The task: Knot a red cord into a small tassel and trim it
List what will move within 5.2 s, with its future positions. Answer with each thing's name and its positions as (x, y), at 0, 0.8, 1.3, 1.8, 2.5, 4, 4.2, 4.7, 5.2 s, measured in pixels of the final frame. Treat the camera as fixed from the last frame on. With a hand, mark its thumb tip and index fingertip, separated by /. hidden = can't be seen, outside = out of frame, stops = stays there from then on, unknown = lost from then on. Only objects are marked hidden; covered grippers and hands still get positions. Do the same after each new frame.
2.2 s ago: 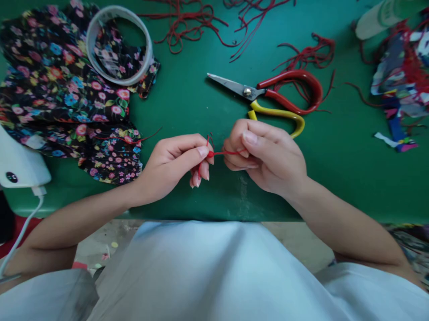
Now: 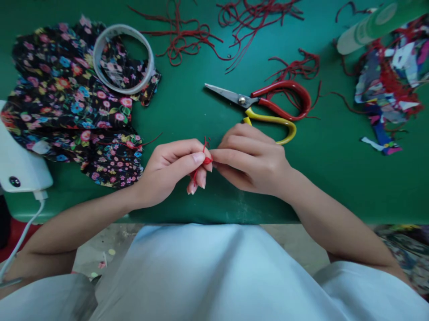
small red tassel with cord: (207, 160) (208, 169) (211, 174) (210, 167) (215, 171) (213, 168) (215, 170) (213, 175) (214, 178)
left hand: (210, 152)/(208, 168) (210, 160)/(210, 177) (212, 166)/(210, 183) (212, 157)/(209, 174) (216, 165)/(213, 181) (211, 164)/(206, 182) (212, 168)/(208, 183) (212, 167)/(206, 187) (215, 170)/(209, 189)
right hand: (214, 164)/(202, 158) (220, 178)/(212, 167) (219, 173)/(220, 174) (218, 162)/(218, 166) (247, 145)/(232, 131) (214, 160)/(221, 169) (209, 164)/(219, 171) (203, 167)/(221, 175) (204, 164)/(222, 176)

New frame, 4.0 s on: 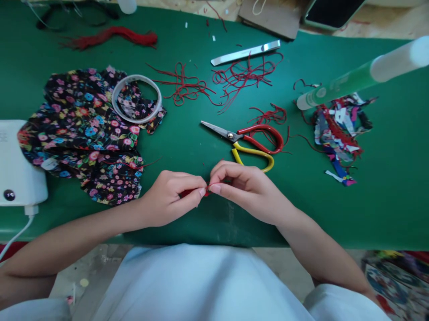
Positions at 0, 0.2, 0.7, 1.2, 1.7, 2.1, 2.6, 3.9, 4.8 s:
small red tassel with cord: (206, 192) (208, 193) (205, 197) (206, 200) (209, 199) (207, 198) (207, 205) (201, 212) (208, 214)
left hand: (204, 188)/(199, 203) (204, 191)/(201, 204) (205, 190)/(199, 208) (208, 193)/(202, 210) (208, 191)/(199, 209) (204, 188)/(194, 207) (206, 196)/(203, 212) (214, 207)/(199, 218) (216, 205)/(204, 218)
right hand: (207, 185)/(213, 192) (203, 189)/(210, 194) (197, 191)/(212, 197) (198, 188)/(213, 198) (201, 189)/(219, 204) (201, 190)/(221, 203) (206, 195)/(203, 197) (209, 209)/(207, 216) (228, 179)/(232, 174)

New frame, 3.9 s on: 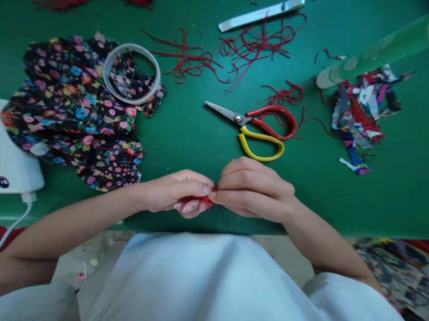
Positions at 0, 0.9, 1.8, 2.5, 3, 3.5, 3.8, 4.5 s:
small red tassel with cord: (205, 201) (212, 202) (205, 178) (206, 168) (208, 173) (210, 179) stops
left hand: (220, 195)/(203, 206) (221, 194)/(208, 206) (217, 166)/(203, 188) (215, 155)/(203, 178) (209, 161)/(204, 183) (211, 170)/(200, 191) (212, 171)/(202, 191) (212, 171)/(205, 188)
right hand: (214, 198)/(212, 205) (238, 164)/(242, 159) (230, 158)/(227, 159) (219, 167)/(223, 170) (214, 164)/(211, 171) (210, 166)/(214, 170) (205, 173)/(212, 173) (212, 173)/(207, 181)

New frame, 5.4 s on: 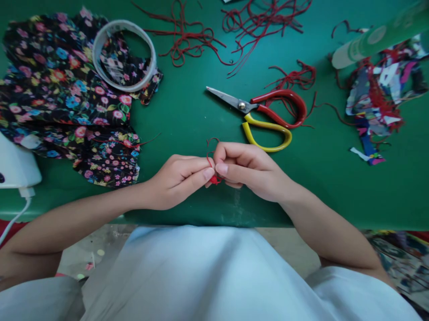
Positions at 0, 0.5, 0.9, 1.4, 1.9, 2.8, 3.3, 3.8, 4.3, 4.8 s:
small red tassel with cord: (214, 179) (209, 174) (202, 168) (197, 169) (197, 167) (209, 161) (206, 160) (212, 199) (213, 191) (212, 163)
left hand: (215, 170)/(204, 188) (209, 163)/(207, 181) (199, 153)/(206, 172) (194, 147)/(197, 171) (191, 142)/(198, 167) (203, 144)/(197, 166) (204, 148)/(197, 171) (222, 191)/(210, 205) (214, 174)/(205, 196) (213, 158)/(213, 172)
right hand: (213, 165)/(224, 174) (220, 182)/(233, 197) (217, 188)/(233, 205) (214, 194)/(240, 213) (215, 196)/(231, 215) (222, 158)/(262, 175) (221, 162)/(250, 188) (224, 187)/(236, 196) (212, 164)/(214, 170) (212, 171)/(219, 180)

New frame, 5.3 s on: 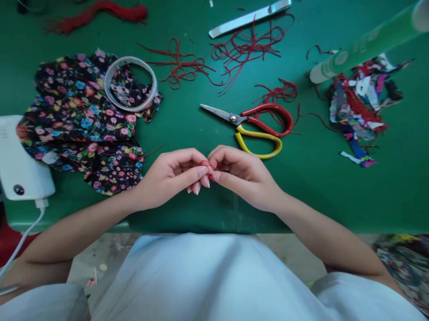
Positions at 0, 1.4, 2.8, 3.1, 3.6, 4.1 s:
small red tassel with cord: (208, 169) (205, 182) (204, 160) (203, 159) (206, 150) (207, 156)
left hand: (211, 169)/(209, 173) (211, 172)/(216, 172) (191, 127)/(194, 149) (185, 121)/(182, 148) (177, 120)/(170, 156) (178, 140)/(183, 172)
right hand: (209, 172)/(211, 173) (214, 176)/(218, 175) (259, 129)/(260, 167) (246, 135)/(256, 168) (254, 146)/(260, 176) (236, 147)/(252, 173)

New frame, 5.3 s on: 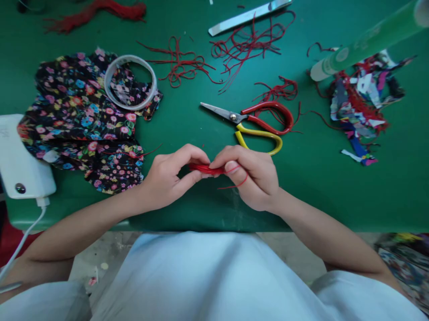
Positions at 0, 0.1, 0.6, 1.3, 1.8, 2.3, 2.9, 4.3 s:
small red tassel with cord: (206, 169) (208, 167) (204, 160) (201, 164) (205, 163) (229, 158) (229, 155) (225, 151)
left hand: (207, 174)/(208, 167) (207, 173)/(208, 168) (206, 162)/(203, 164) (205, 164)/(203, 165) (205, 165)/(204, 166) (236, 165)/(221, 154) (230, 153)/(224, 166) (223, 158)/(213, 161)
right hand: (225, 164)/(214, 175) (241, 145)/(224, 163) (249, 144)/(247, 115) (211, 166)/(205, 161) (212, 168)/(215, 171) (228, 160)/(233, 170) (229, 150)/(233, 167) (258, 122)/(261, 114)

